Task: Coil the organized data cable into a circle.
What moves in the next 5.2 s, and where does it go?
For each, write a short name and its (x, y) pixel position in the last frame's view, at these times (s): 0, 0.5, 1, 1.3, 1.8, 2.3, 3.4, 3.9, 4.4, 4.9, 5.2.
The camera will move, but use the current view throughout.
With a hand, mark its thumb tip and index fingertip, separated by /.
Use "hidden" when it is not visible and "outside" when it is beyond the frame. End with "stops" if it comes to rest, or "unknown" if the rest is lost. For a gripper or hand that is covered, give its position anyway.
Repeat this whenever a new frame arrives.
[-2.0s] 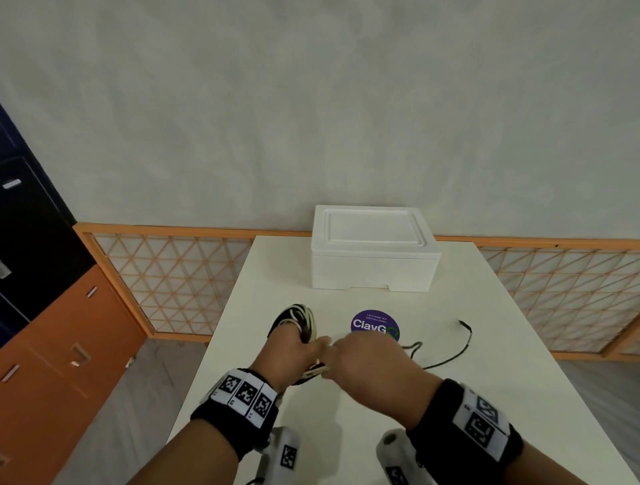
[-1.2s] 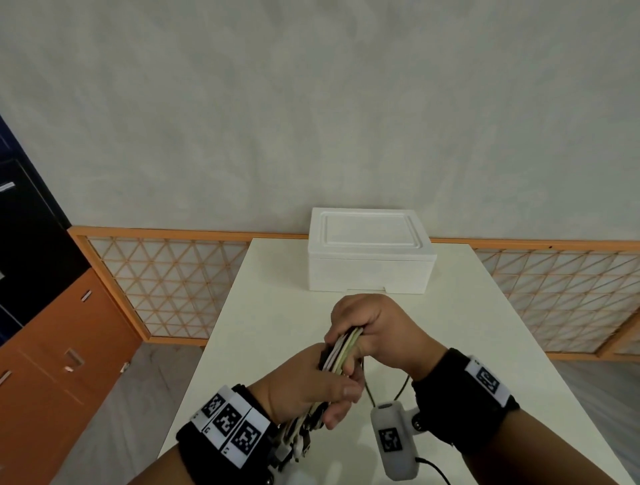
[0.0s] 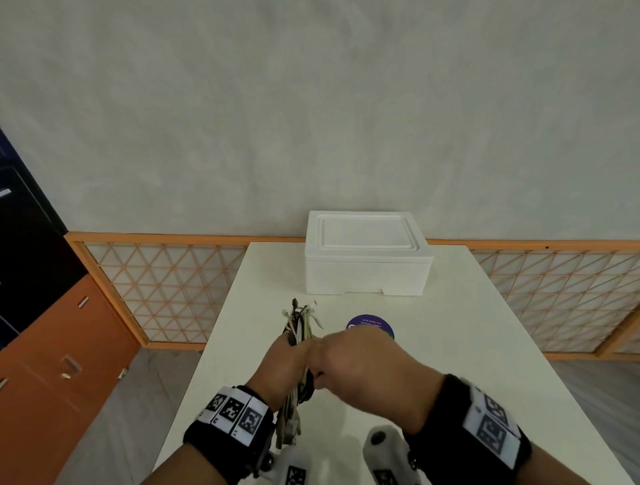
bundle of black and white data cables: (298, 360) (315, 381) (310, 365) (295, 356) (288, 360) (309, 391) (321, 387) (316, 393) (328, 379) (325, 386) (322, 371)
left hand: (321, 352)/(309, 361) (315, 327)/(353, 391) (332, 366)/(340, 373) (309, 328)/(319, 329) (285, 314)/(304, 327) (331, 313)/(348, 322) (351, 375)/(343, 386) (344, 348)/(339, 400) (347, 396)/(349, 356) (324, 378)/(334, 370) (317, 362)/(320, 362)
right hand: (322, 372)/(322, 370) (326, 324)/(311, 322) (327, 360)/(329, 368) (334, 402)/(332, 396) (322, 405)/(319, 403) (303, 428)/(281, 331) (304, 398)/(311, 337) (301, 399)/(321, 358) (310, 363)/(332, 342) (317, 316)/(334, 349) (309, 333)/(328, 342)

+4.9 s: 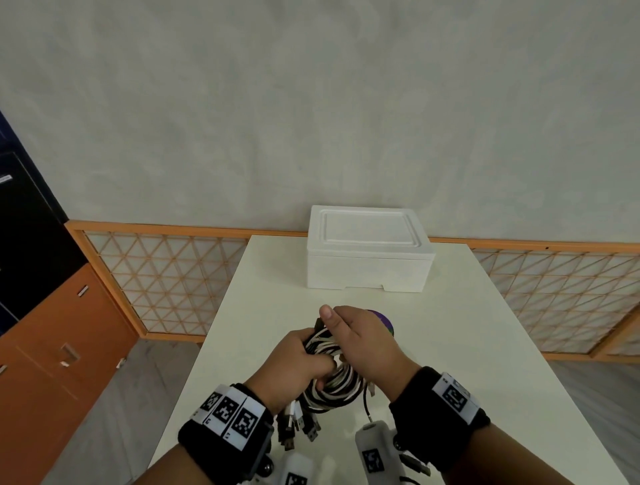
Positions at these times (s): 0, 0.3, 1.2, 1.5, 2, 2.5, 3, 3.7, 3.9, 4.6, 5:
bundle of black and white data cables: (328, 376) (325, 361) (338, 354) (331, 339) (363, 343) (383, 339) (383, 359) (378, 360) (376, 363) (381, 370) (364, 340)
left hand: (326, 368)/(336, 362) (320, 353)/(323, 352) (331, 349)/(325, 355) (322, 332)/(316, 342) (358, 330)/(358, 340) (354, 309)/(401, 325) (394, 338)/(401, 327) (404, 393)/(388, 341) (393, 380)/(387, 338) (382, 359)/(391, 343) (363, 323)/(364, 322)
right hand: (321, 307)/(337, 340) (312, 324)/(331, 333) (364, 366)/(359, 347) (401, 387)/(386, 375) (401, 410)/(378, 395) (375, 387)/(361, 373) (365, 369)/(354, 348) (363, 365)/(358, 323) (363, 360)/(353, 322) (364, 321)/(374, 325) (368, 306)/(362, 328)

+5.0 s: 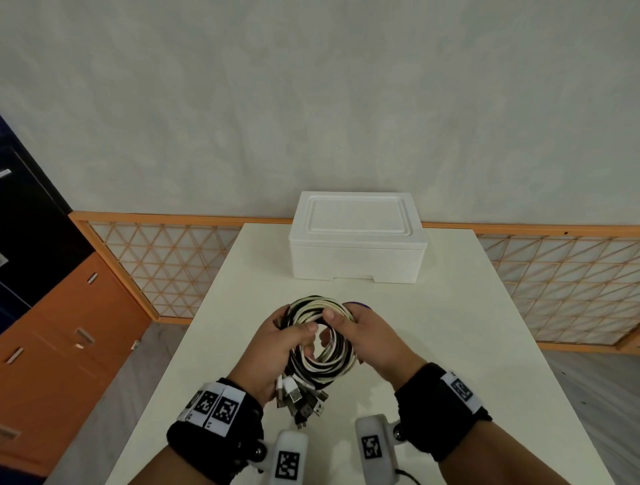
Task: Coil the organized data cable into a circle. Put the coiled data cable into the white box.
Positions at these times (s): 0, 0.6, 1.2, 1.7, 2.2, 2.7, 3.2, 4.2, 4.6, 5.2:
bundle of black and white data cables: (318, 345) (325, 347) (322, 345) (266, 328) (248, 324) (311, 304) (328, 297) (331, 279) (333, 279) (333, 269)
white box drawer: (357, 263) (357, 263) (357, 263) (357, 263) (360, 277) (359, 314) stops
left hand: (316, 327)/(317, 326) (321, 322)/(319, 327) (325, 333)/(309, 343) (266, 330)/(263, 324) (240, 337)/(241, 331) (310, 311)/(307, 298) (339, 298)/(330, 287) (325, 279)/(315, 269) (312, 288)/(311, 285) (290, 274)/(291, 273)
right hand: (322, 309)/(324, 329) (324, 308)/(338, 328) (327, 348)/(306, 336) (348, 277)/(341, 278) (351, 286)/(349, 286) (342, 320)/(347, 277) (332, 299)/(329, 277) (331, 286)/(338, 281) (337, 275)/(349, 279) (373, 249)/(374, 244)

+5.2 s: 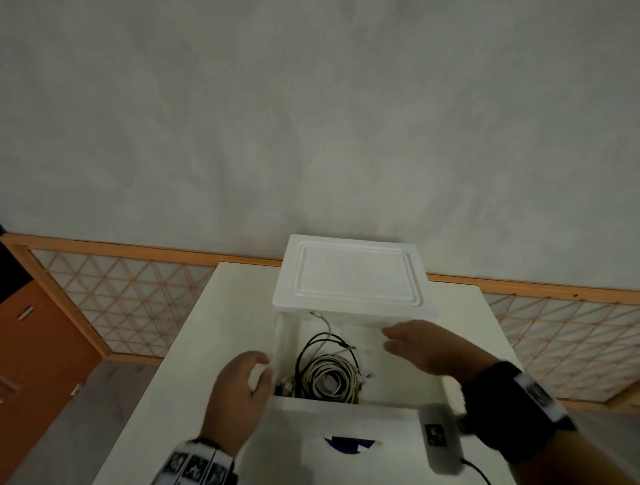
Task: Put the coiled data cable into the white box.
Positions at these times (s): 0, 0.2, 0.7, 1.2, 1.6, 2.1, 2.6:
white box drawer: (355, 410) (355, 410) (355, 410) (352, 411) (354, 410) (353, 379) (352, 352)
left hand: (271, 367)/(272, 362) (247, 458)/(245, 434) (277, 459)/(241, 402) (277, 459)/(251, 401) (288, 453)/(260, 392) (283, 402)/(273, 359) (275, 339)/(287, 341)
right hand: (382, 338)/(381, 324) (457, 418)/(448, 408) outside/(471, 435) (422, 466)/(447, 419) (432, 453)/(446, 403) (426, 404)/(446, 380) (466, 342)/(430, 352)

